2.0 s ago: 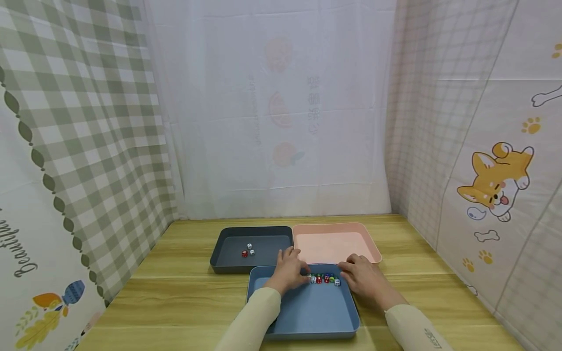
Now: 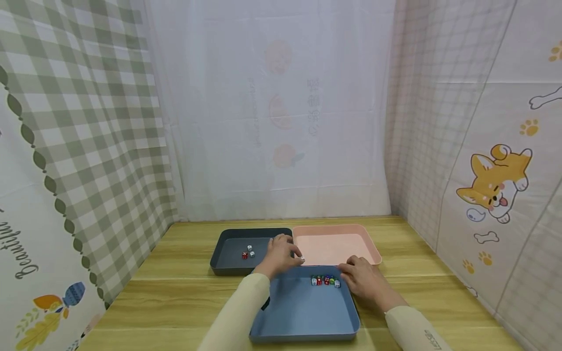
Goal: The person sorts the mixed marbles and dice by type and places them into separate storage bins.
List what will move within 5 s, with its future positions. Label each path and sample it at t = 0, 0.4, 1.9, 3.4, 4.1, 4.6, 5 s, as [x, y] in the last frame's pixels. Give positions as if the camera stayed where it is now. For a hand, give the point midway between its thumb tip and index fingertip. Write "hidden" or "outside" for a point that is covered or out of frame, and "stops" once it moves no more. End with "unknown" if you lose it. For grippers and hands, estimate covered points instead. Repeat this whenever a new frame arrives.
white die: [303, 259] [294, 253] [263, 243] [259, 255] stops
left hand: [308, 263] [299, 257] [267, 246] [268, 249] [275, 244] [290, 243] [301, 245]

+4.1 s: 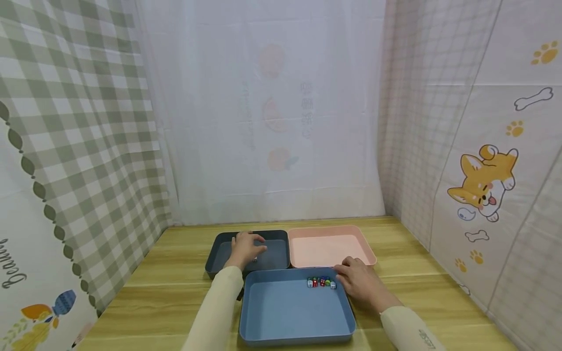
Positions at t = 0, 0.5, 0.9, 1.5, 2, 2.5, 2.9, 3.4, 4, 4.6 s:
left hand: [271, 247] [285, 245] [296, 247] [308, 260] [313, 272] [315, 282] [316, 286] [315, 289] [315, 290] [312, 281]

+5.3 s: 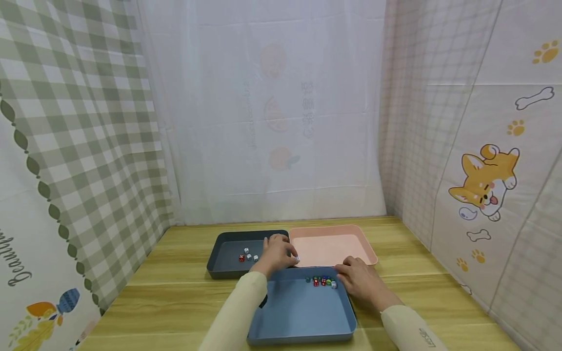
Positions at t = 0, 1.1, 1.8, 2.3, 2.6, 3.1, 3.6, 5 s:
white die: [297, 258] [274, 247] [261, 247] [261, 251] stops
left hand: [303, 263] [280, 250] [266, 250] [265, 254] [266, 251] [265, 247] [264, 246] [255, 289]

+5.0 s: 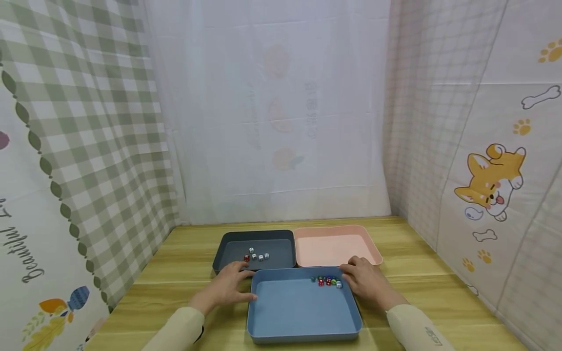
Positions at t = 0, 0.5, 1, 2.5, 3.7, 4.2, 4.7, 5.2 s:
right hand: [348, 274] [347, 274] [344, 273] [339, 288] [338, 246] [334, 249] [337, 244] [338, 249]

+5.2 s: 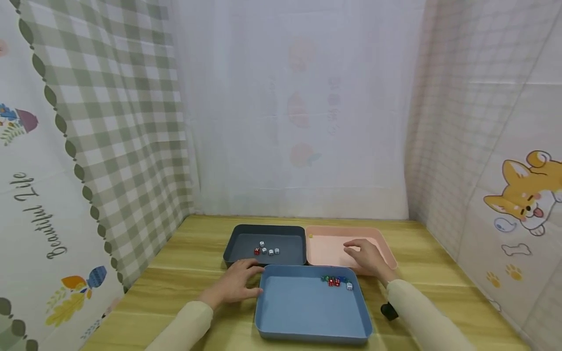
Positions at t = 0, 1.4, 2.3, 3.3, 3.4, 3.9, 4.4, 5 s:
grayish translucent marble: hidden hidden hidden [340, 271] [340, 270] [337, 266] [338, 259] [341, 251]
right hand: [351, 250] [352, 279] [350, 288] [348, 278] [347, 276] [345, 270] [346, 263] [348, 254]

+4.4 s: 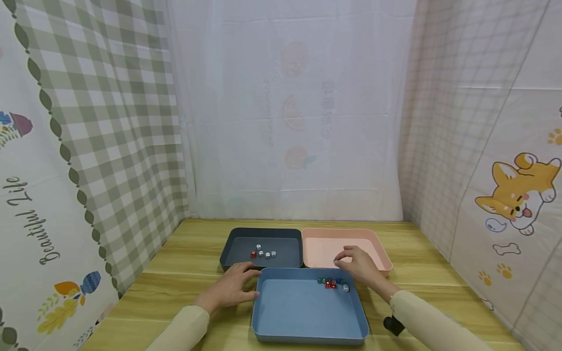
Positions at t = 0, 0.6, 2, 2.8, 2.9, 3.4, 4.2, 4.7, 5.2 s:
right hand: [342, 265] [345, 256] [347, 252] [346, 256] [345, 257] [341, 262] [346, 280] [346, 286] [344, 287]

